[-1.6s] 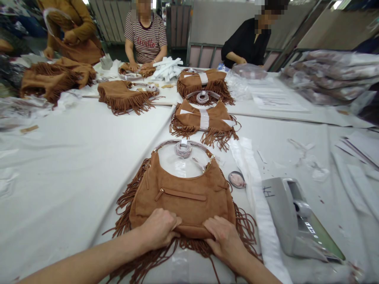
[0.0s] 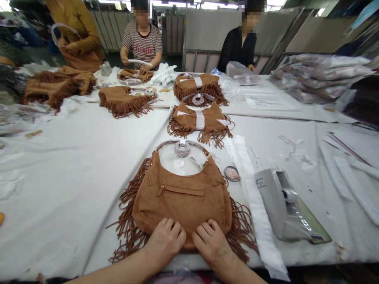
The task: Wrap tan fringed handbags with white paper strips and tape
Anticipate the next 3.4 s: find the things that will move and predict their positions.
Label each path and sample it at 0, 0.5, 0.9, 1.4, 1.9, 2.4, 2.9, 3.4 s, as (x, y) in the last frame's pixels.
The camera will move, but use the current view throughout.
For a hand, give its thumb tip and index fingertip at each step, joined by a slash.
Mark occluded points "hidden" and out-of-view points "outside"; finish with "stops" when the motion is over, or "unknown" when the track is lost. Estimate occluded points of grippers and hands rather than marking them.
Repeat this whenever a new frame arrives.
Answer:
tan fringed handbag: (182, 204) (183, 199) (183, 194) stops
left hand: (179, 234)/(180, 232) (163, 214)/(154, 216) (162, 202)/(153, 208) (156, 200)/(148, 206) (157, 200)/(149, 205) (155, 202)/(156, 200) (189, 217)/(197, 205) (189, 220)/(190, 213)
right hand: (197, 233)/(196, 238) (204, 220)/(213, 222) (203, 204)/(211, 211) (205, 204)/(211, 210) (202, 199)/(209, 203) (203, 198)/(208, 203) (204, 197)/(208, 203) (185, 199)/(180, 194)

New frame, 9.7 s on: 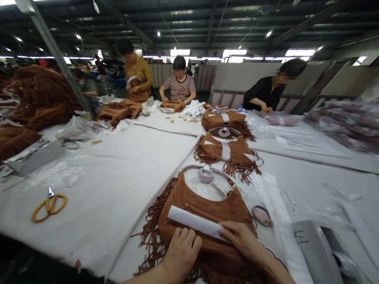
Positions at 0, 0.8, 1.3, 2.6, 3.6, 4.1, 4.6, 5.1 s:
folded white paper strip: (201, 225) (204, 235) (204, 235) (206, 237) (206, 235) (207, 235) stops
left hand: (194, 244)/(196, 243) (200, 241)/(199, 236) (199, 237)/(199, 235) (194, 241)/(193, 229) (198, 227)/(193, 226) (199, 227)/(194, 226) (201, 218)/(200, 223) (207, 245)/(220, 234)
right hand: (221, 230)/(218, 234) (244, 243)/(242, 251) (244, 242)/(242, 251) (215, 242)/(220, 237) (214, 232)/(218, 232) (208, 224)/(210, 230) (208, 225)/(210, 232) (210, 225)/(207, 226)

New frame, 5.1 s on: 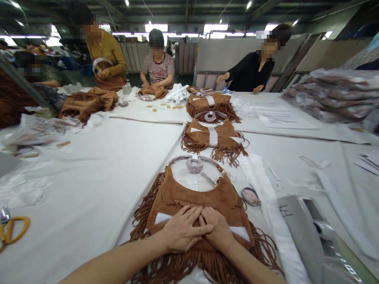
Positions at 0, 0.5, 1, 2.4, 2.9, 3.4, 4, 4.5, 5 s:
long translucent white paper strip: (193, 182) (193, 182) (196, 181) (196, 211) (196, 215) stops
left hand: (200, 239)/(212, 226) (196, 230)/(200, 224) (196, 229)/(200, 224) (188, 227)/(196, 217) (192, 241)/(201, 234) (188, 259)/(198, 234) (182, 257)/(198, 233) (200, 275)/(202, 232) (189, 254)/(200, 232)
right hand: (201, 217)/(198, 218) (206, 185)/(206, 189) (196, 176)/(197, 179) (204, 239)/(192, 232) (202, 254)/(191, 240) (224, 266)/(201, 249) (204, 264)/(201, 240) (208, 265)/(199, 235) (217, 261)/(199, 243)

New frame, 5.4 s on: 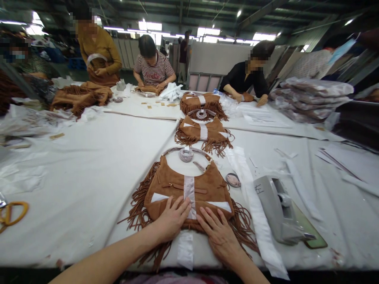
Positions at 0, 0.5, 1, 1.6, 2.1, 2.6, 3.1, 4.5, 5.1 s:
left hand: (177, 223)/(191, 205) (178, 225)/(191, 204) (179, 219)/(192, 206) (179, 218)/(191, 207) (186, 221)/(191, 208) (185, 219)/(189, 209) (186, 221)/(189, 209) (184, 221)/(189, 209) (182, 222)/(187, 212)
right hand: (214, 231)/(197, 216) (194, 218)/(190, 203) (218, 228)/(202, 216) (198, 259)/(188, 249) (195, 251)/(187, 239) (200, 254)/(191, 240) (199, 255)/(189, 251) (189, 247)/(181, 230) (193, 214)/(187, 213)

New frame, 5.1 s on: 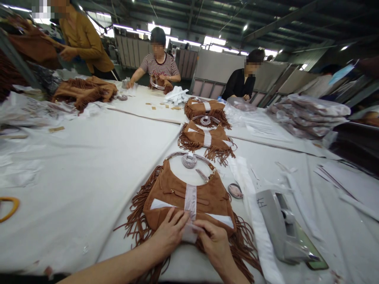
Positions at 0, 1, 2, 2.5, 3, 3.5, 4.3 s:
long translucent white paper strip: (191, 207) (191, 205) (191, 204) (191, 204) (191, 204) (191, 197) (191, 202)
left hand: (183, 232)/(188, 222) (185, 214)/(189, 198) (198, 248)/(199, 215) (194, 245)/(197, 217) (196, 248)/(198, 218) (188, 252)/(197, 217) (190, 239)/(197, 225)
right hand: (198, 227)/(192, 226) (193, 203)/(192, 206) (194, 203)/(193, 207) (193, 202)/(197, 194) (198, 197)/(195, 189) (186, 222)/(186, 200) (191, 222)/(192, 203)

